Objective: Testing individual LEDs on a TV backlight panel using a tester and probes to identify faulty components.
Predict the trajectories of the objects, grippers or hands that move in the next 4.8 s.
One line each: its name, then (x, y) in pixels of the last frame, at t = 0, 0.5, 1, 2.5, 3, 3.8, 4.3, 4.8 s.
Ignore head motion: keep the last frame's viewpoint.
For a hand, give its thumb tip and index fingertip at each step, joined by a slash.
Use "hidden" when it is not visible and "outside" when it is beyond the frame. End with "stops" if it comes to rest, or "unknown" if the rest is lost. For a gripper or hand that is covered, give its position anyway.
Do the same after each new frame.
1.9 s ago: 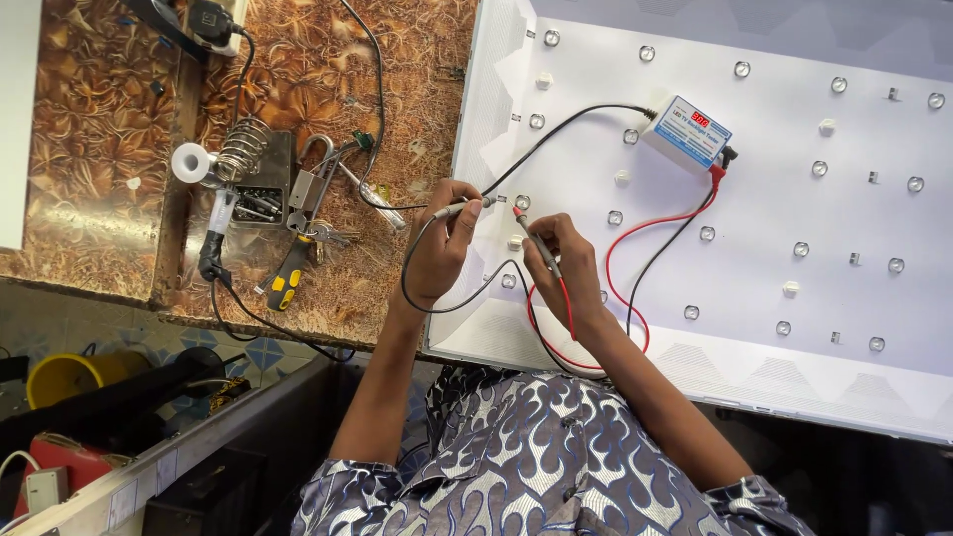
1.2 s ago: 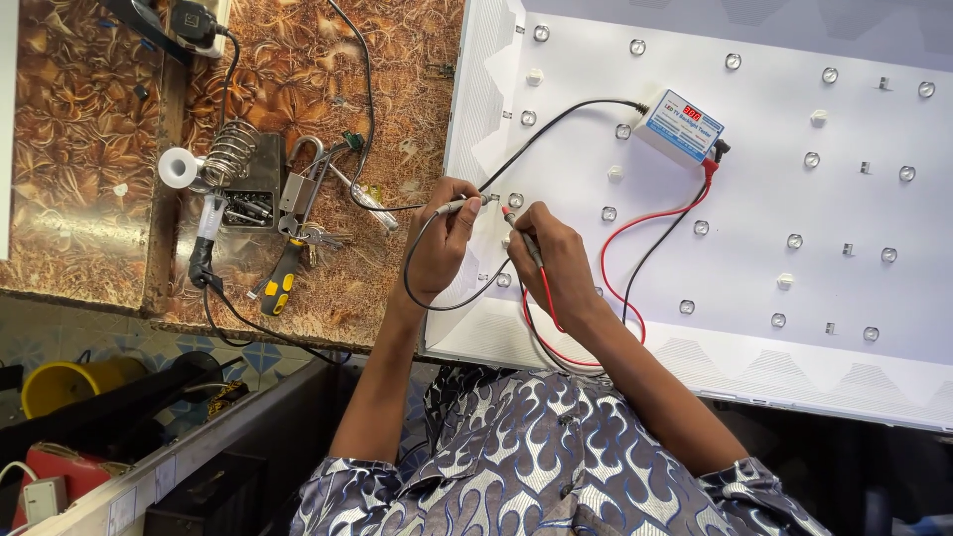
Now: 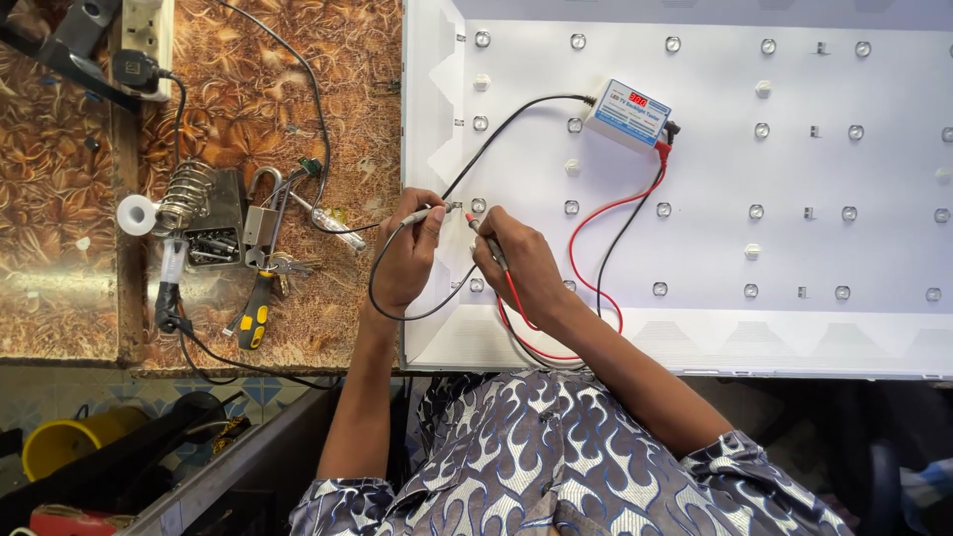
grey test probe with black lead: (421, 214) (420, 212) (422, 210) (413, 250) (409, 264) stops
grey test probe with red tip and red lead: (491, 246) (491, 243) (491, 242) (510, 310) (499, 314) stops
left hand: (437, 208)/(441, 210) (437, 206)/(441, 208) (436, 203)/(440, 206) (432, 245)/(438, 249) (426, 259)/(432, 265) (428, 264)/(433, 270) stops
right hand: (477, 242)/(481, 238) (480, 242)/(481, 238) (480, 238)/(480, 238) (499, 310)/(503, 304) (486, 315)/(485, 309) stops

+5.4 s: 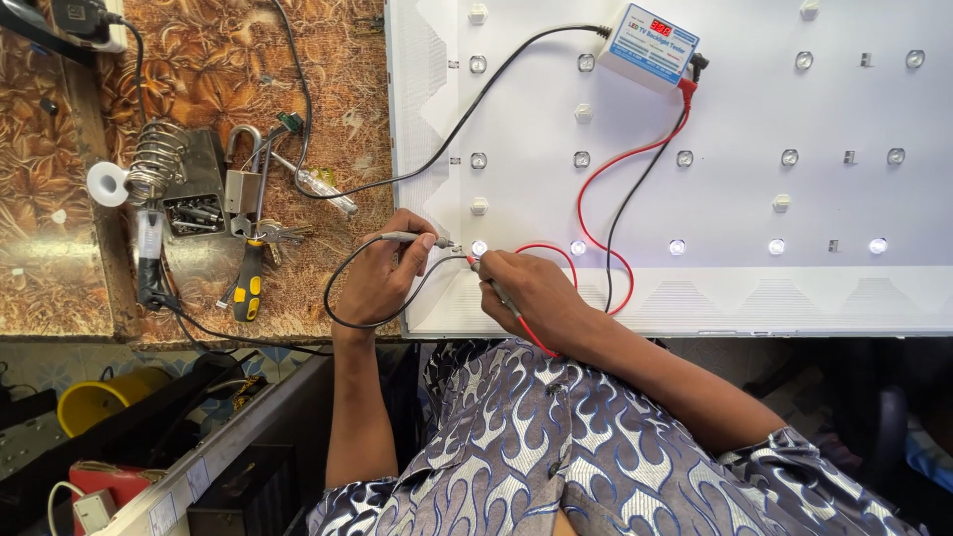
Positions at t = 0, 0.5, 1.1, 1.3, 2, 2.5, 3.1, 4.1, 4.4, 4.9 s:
grey test probe with black lead: (411, 238) (419, 242) (437, 252) (436, 253) (437, 249) (434, 248) (431, 244) (428, 245) (424, 246) (399, 206)
grey test probe with red tip and red lead: (496, 287) (493, 293) (494, 302) (498, 296) (492, 302) (487, 299) (488, 297) (488, 298) (495, 296) (521, 232)
left hand: (431, 234)/(435, 241) (438, 242)/(441, 247) (451, 251)/(452, 255) (456, 251)/(453, 255) (458, 248)/(460, 251) (453, 245)/(455, 247) (450, 241)/(452, 243) (446, 243)/(449, 246) (442, 244)/(444, 246) (415, 196)/(424, 194)
right hand: (484, 287)/(483, 282) (486, 298)/(485, 290) (496, 306)/(498, 298) (498, 303)/(500, 298) (489, 313)/(485, 302) (483, 309)/(479, 298) (481, 304)/(479, 297) (480, 301)/(479, 297) (487, 294)/(485, 292) (512, 230)/(512, 223)

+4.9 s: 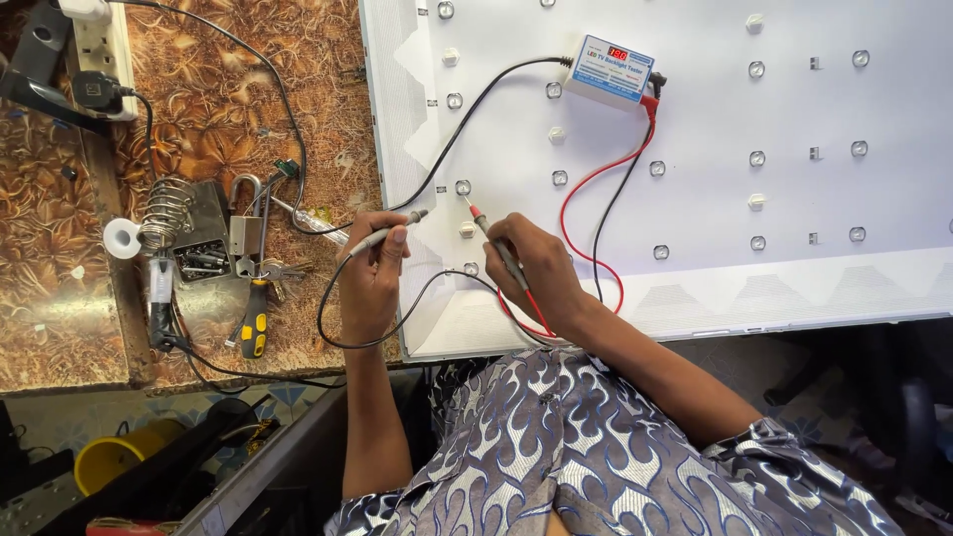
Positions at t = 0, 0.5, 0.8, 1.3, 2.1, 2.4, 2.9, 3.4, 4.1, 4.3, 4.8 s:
grey test probe with black lead: (381, 234) (396, 208) (400, 205) (404, 203) (403, 200) (404, 202) stops
grey test probe with red tip and red lead: (499, 249) (482, 239) (479, 237) (473, 235) stops
left hand: (395, 223)/(404, 221) (410, 199)/(416, 196) (414, 196)/(421, 194) (418, 195)/(424, 195) (418, 192)/(422, 193) (418, 195)/(423, 193) stops
right hand: (490, 247)/(490, 241) (472, 242)/(469, 226) (469, 239)/(464, 225) (459, 230)/(461, 224) stops

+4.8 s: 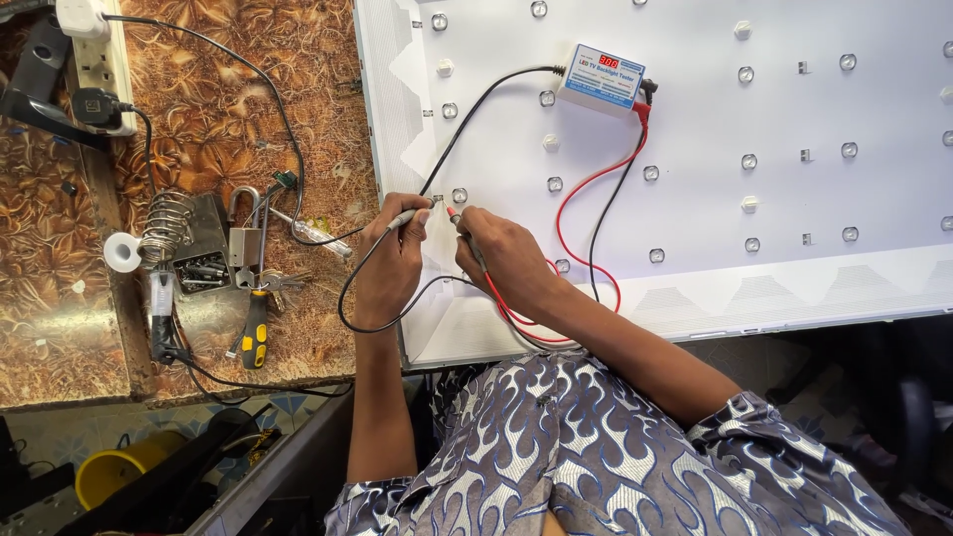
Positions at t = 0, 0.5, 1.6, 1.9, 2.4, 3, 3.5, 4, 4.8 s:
grey test probe with red tip and red lead: (469, 241) (470, 240) (476, 234) (474, 233) (503, 241) (478, 171) (471, 169) (467, 171) (462, 173)
right hand: (458, 239)/(460, 235) (462, 241)/(461, 235) (463, 231)/(461, 222) (460, 233)/(459, 225) (489, 248)/(483, 226) (465, 178)/(461, 173) (456, 178)/(455, 177) (452, 183)/(452, 185) (449, 184)/(452, 190)

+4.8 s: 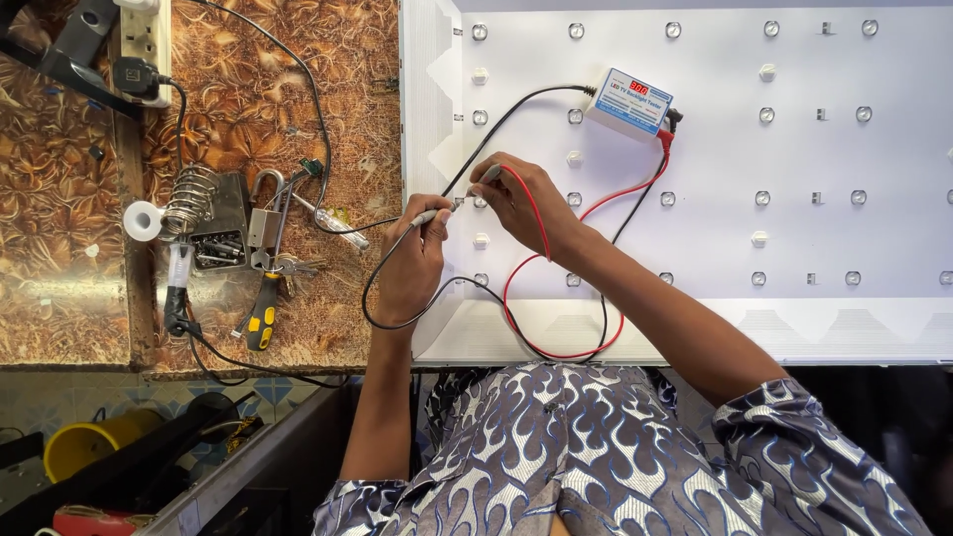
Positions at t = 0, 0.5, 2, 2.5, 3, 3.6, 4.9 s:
grey test probe with black lead: (429, 216) (428, 217) (430, 211) (430, 210) (433, 209) (434, 209) (416, 147)
grey test probe with red tip and red lead: (488, 176) (490, 174) (493, 193) (493, 192) (491, 192) (491, 193) (514, 134)
left hand: (444, 207)/(451, 206) (444, 208)/(450, 207) (444, 201)/(450, 201) (445, 202)/(449, 202) (447, 202)/(452, 202) (446, 200)/(452, 202) (431, 139)/(440, 138)
right hand: (475, 186)/(477, 191) (478, 184)/(478, 189) (481, 202)/(474, 194) (479, 202)/(472, 194) (479, 203)/(472, 196) (479, 205)/(472, 197) (502, 140)/(497, 128)

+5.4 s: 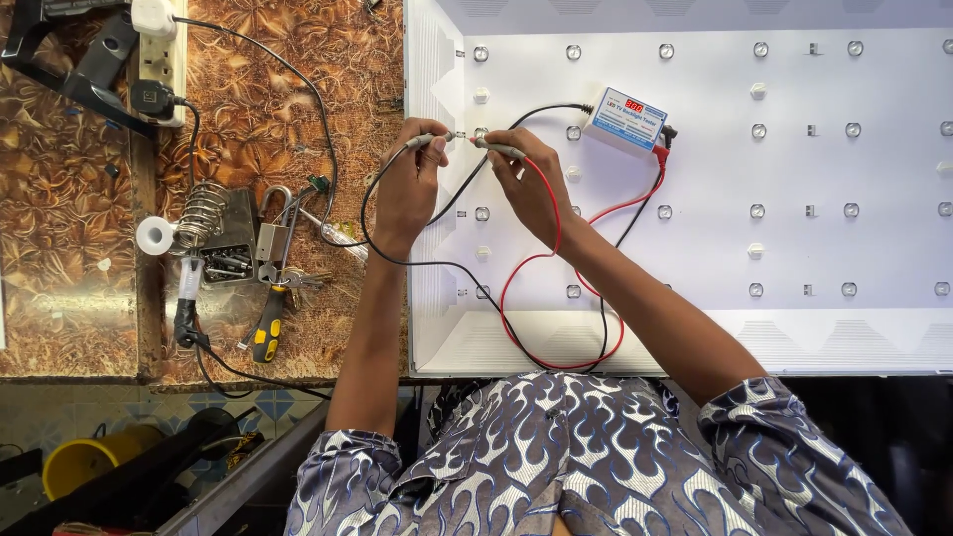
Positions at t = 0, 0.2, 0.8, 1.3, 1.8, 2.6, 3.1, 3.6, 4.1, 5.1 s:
grey test probe with black lead: (426, 138) (430, 137) (434, 137) (436, 143) (431, 151) (347, 214) (348, 220) (362, 237) (370, 288) (327, 283)
grey test probe with red tip and red lead: (500, 147) (498, 151) (498, 153) (498, 154) (514, 167) (649, 77) (639, 77) (614, 83) (418, 86) (356, 121)
white and blue LED backlight tester: (625, 122) (625, 122) (625, 122) (625, 122) (625, 122) (623, 118) (619, 118) (574, 133) (362, 87) (340, 154)
left hand: (440, 135)/(446, 133) (445, 133)/(451, 132) (448, 131)/(454, 131) (450, 136)/(456, 139) (445, 143)/(455, 140) (356, 207)/(368, 194) (362, 210)/(374, 197) (374, 222)/(387, 209) (373, 293)/(394, 263) (332, 280)/(331, 261)
right hand: (492, 153)/(484, 139) (489, 155)/(480, 142) (489, 159)/(480, 144) (490, 158)/(480, 144) (506, 166)/(488, 144) (623, 147)/(625, 102) (617, 148)/(618, 100) (568, 167)/(597, 108) (357, 94)/(391, 62) (363, 180)/(335, 119)

